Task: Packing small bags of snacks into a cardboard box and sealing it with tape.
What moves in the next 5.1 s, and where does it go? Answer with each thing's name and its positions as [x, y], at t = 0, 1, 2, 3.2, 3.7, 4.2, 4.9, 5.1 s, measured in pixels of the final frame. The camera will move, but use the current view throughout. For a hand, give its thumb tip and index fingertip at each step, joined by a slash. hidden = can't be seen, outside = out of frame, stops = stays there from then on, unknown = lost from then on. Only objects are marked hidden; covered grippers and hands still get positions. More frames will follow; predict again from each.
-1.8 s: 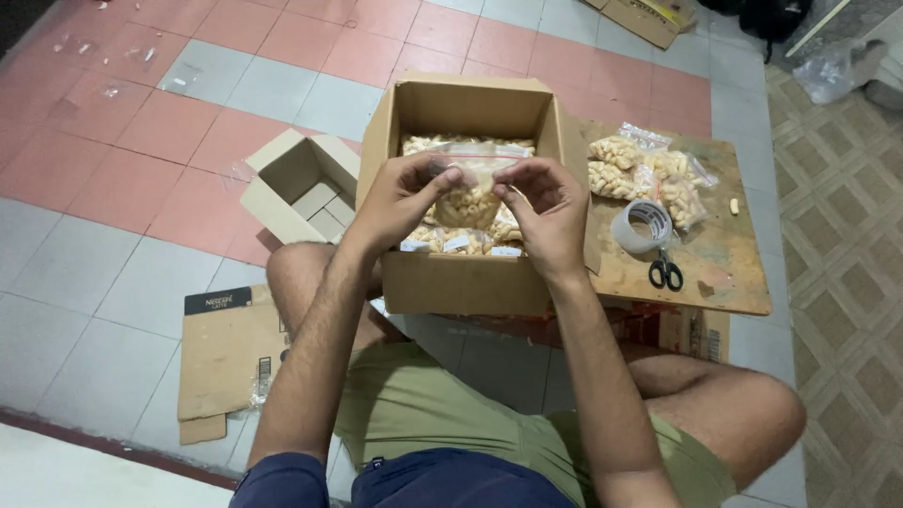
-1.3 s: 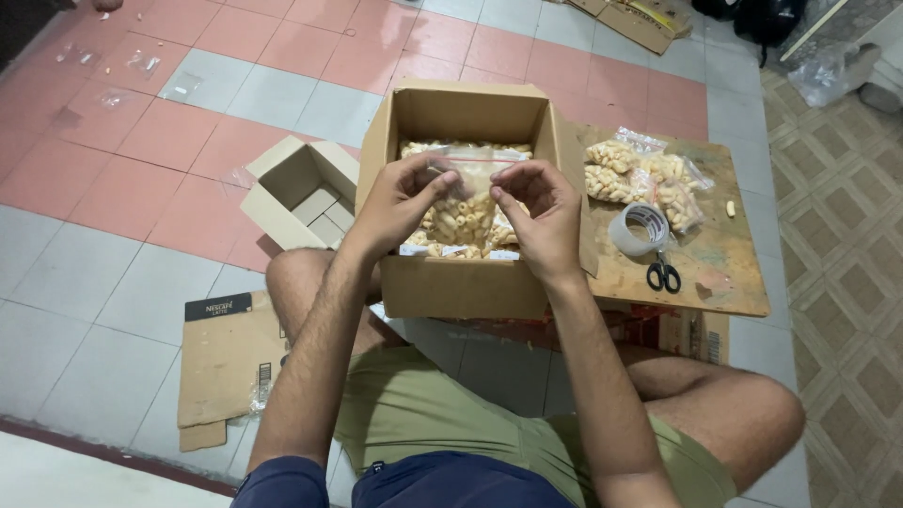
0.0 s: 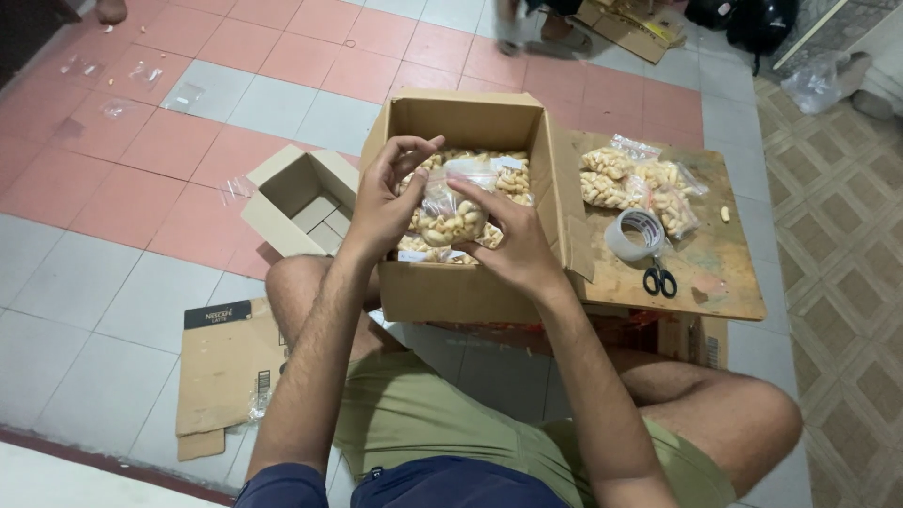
small zip bag of yellow snacks: [450, 209] [471, 206] [469, 199] [472, 191] [473, 188] [475, 177] [453, 215] [453, 215]
left hand: [423, 172]/[433, 150] [438, 185]/[470, 184] [442, 183]/[473, 169] [474, 233]/[480, 171] [472, 227]/[478, 168] [466, 207]/[454, 181] [449, 173]/[442, 146] [446, 174]/[446, 156]
right hand: [451, 251]/[449, 177] [460, 245]/[480, 166] [463, 231]/[497, 164] [475, 221]/[506, 164] [473, 216]/[494, 154] [471, 201]/[495, 123] [461, 229]/[452, 188] [467, 226]/[456, 184]

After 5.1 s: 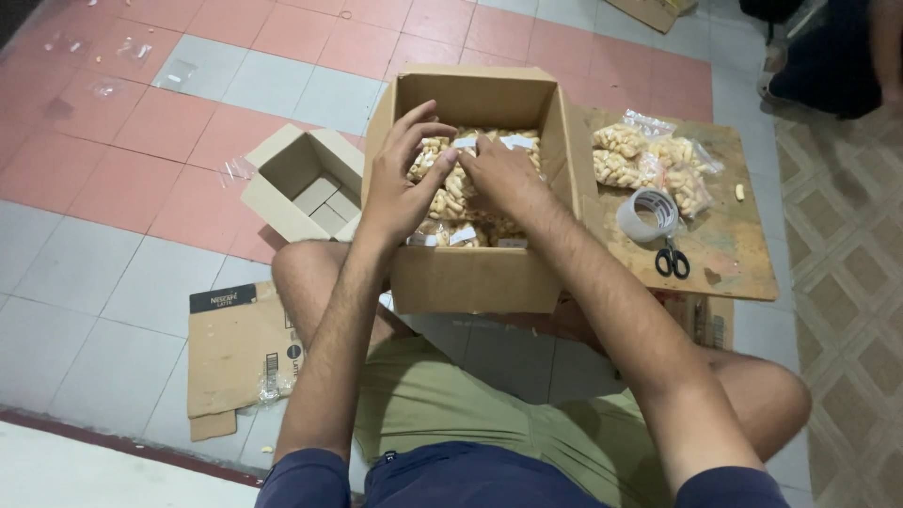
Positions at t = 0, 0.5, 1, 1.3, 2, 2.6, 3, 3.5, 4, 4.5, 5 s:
small zip bag of yellow snacks: [687, 192] [687, 192] [689, 183] [682, 180] [553, 144] [486, 183] [489, 164] [475, 175] [476, 171] [479, 179] [483, 190]
left hand: [456, 151]/[455, 131] [452, 152]/[455, 138] [457, 145]/[461, 136] [453, 147]/[457, 136] [484, 187]/[475, 134] [483, 186]/[473, 144] [487, 175]/[483, 159] [476, 169]/[471, 163] [462, 163]/[470, 165] [468, 172]/[468, 185] [468, 180]/[472, 166]
right hand: [474, 205]/[463, 161] [573, 185]/[565, 163] [688, 181]/[691, 168] [663, 194]/[671, 189] [525, 166]/[594, 122] [496, 180]/[504, 147] [506, 169]/[535, 128] [510, 174]/[491, 144] [476, 212]/[500, 115] [468, 233]/[501, 120] [469, 221]/[487, 160]

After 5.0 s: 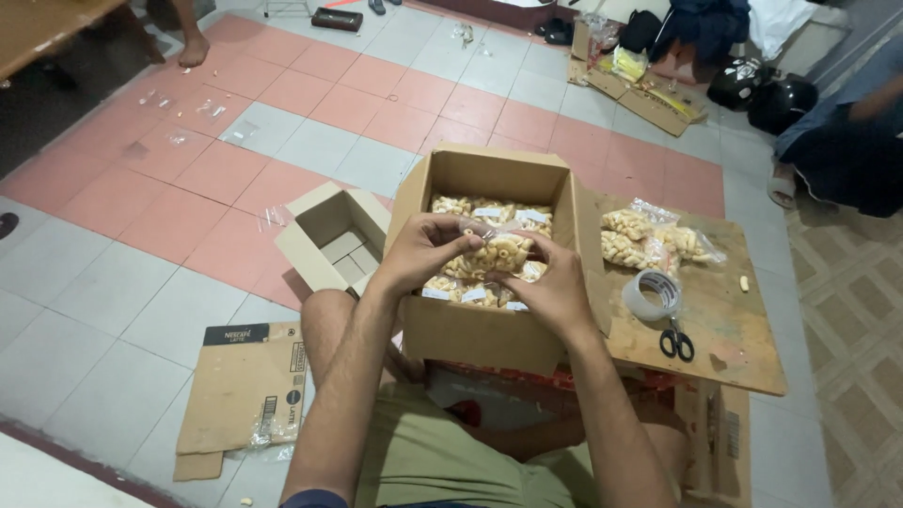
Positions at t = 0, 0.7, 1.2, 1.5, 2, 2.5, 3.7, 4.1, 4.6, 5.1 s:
small zip bag of yellow snacks: [495, 251] [504, 242] [510, 236] [511, 234] [511, 234] [510, 233] [447, 240] [445, 264] stops
left hand: [483, 241]/[488, 230] [497, 269]/[481, 180] [488, 266]/[484, 216] [491, 266]/[485, 218] [490, 260]/[487, 216] [488, 261]/[485, 217] [418, 204]/[426, 175] [452, 208]/[452, 186] [458, 208]/[458, 195] [457, 209]/[460, 201]
right hand: [481, 278]/[501, 226] [497, 270]/[513, 236] [499, 263]/[519, 238] [496, 254]/[524, 241] [502, 254]/[531, 242] [502, 253]/[528, 232] [451, 266]/[448, 231] [440, 267]/[429, 265] [448, 274]/[447, 253] [476, 282]/[459, 229]

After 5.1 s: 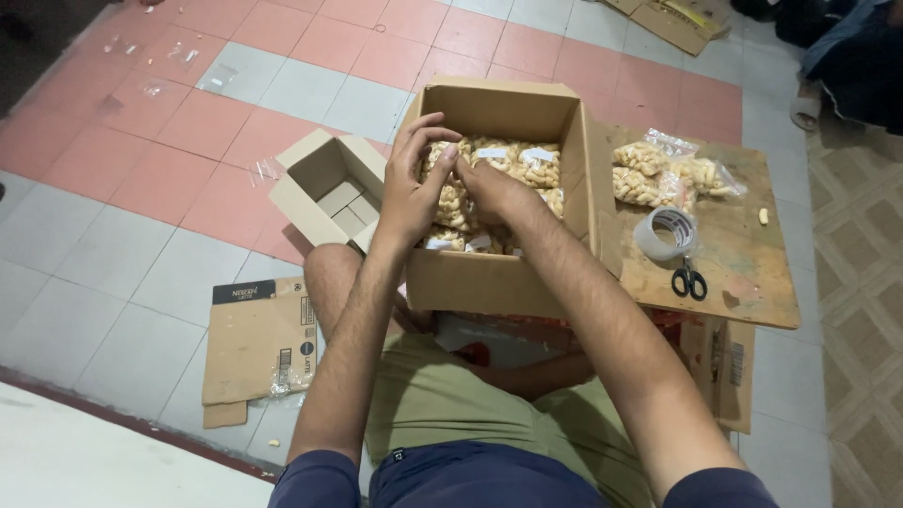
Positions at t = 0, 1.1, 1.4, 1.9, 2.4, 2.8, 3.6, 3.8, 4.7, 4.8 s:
small zip bag of yellow snacks: [635, 186] [635, 186] [633, 181] [686, 145] [516, 162] [499, 163] [498, 189] [502, 185] [497, 176] [498, 176]
left hand: [455, 145]/[457, 136] [454, 137]/[460, 136] [455, 142]/[460, 137] [460, 149]/[468, 143] [487, 190]/[491, 175] [483, 192]/[472, 176] [496, 189]/[496, 170] [495, 188]/[492, 169] [481, 166]/[477, 172] [486, 167]/[482, 173]
right hand: [479, 226]/[459, 169] [634, 215]/[627, 202] [625, 217]/[617, 207] [654, 165]/[698, 161] [512, 183]/[547, 147] [495, 193]/[554, 113] [499, 188]/[507, 152] [515, 183]/[514, 168] [486, 212]/[496, 151] [483, 215]/[499, 146]

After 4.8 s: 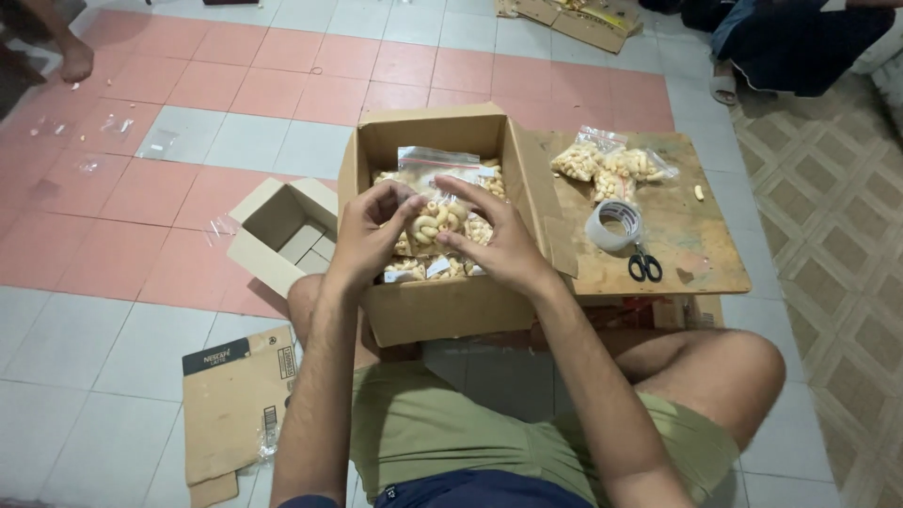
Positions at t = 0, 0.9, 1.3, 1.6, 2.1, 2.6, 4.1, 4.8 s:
small zip bag of yellow snacks: [437, 206] [436, 219] [452, 217] [458, 209] [459, 208] [454, 198] [493, 258] [488, 258]
left hand: [427, 199]/[424, 204] [405, 201]/[381, 162] [418, 212]/[437, 198] [435, 235]/[435, 191] [438, 237]/[439, 195] [429, 222]/[428, 181] [436, 216]/[429, 189] [426, 199]/[430, 189]
right hand: [433, 244]/[435, 177] [440, 249]/[435, 198] [439, 247]/[452, 178] [442, 241]/[483, 155] [441, 234]/[476, 181] [437, 225]/[476, 172] [505, 255]/[509, 248] [453, 254]/[487, 274]

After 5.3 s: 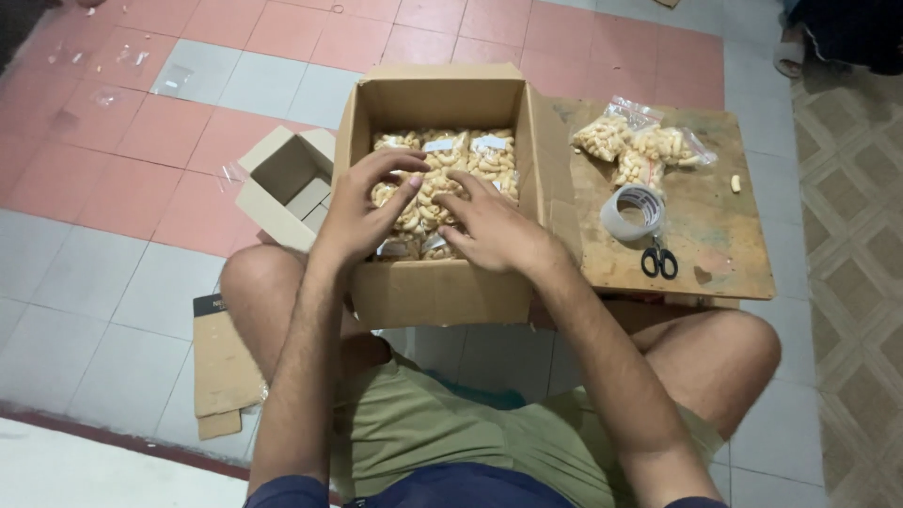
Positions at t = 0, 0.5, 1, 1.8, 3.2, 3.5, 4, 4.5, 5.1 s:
small zip bag of yellow snacks: [639, 169] [639, 169] [639, 169] [639, 160] [425, 181] [423, 171] [413, 167] [409, 181] [413, 194]
left hand: [424, 176]/[430, 166] [415, 172]/[428, 168] [414, 178]/[427, 171] [418, 181]/[431, 175] [422, 197]/[424, 166] [418, 185]/[418, 167] [405, 176]/[403, 164] [392, 174]/[391, 186] [383, 184]/[393, 150]
right hand: [442, 235]/[437, 203] [446, 229]/[460, 215] [611, 146]/[600, 139] [643, 173]/[666, 155] [451, 183]/[432, 176] [442, 191]/[454, 125] [421, 217]/[411, 165] [418, 220]/[412, 168] [441, 215]/[432, 169]

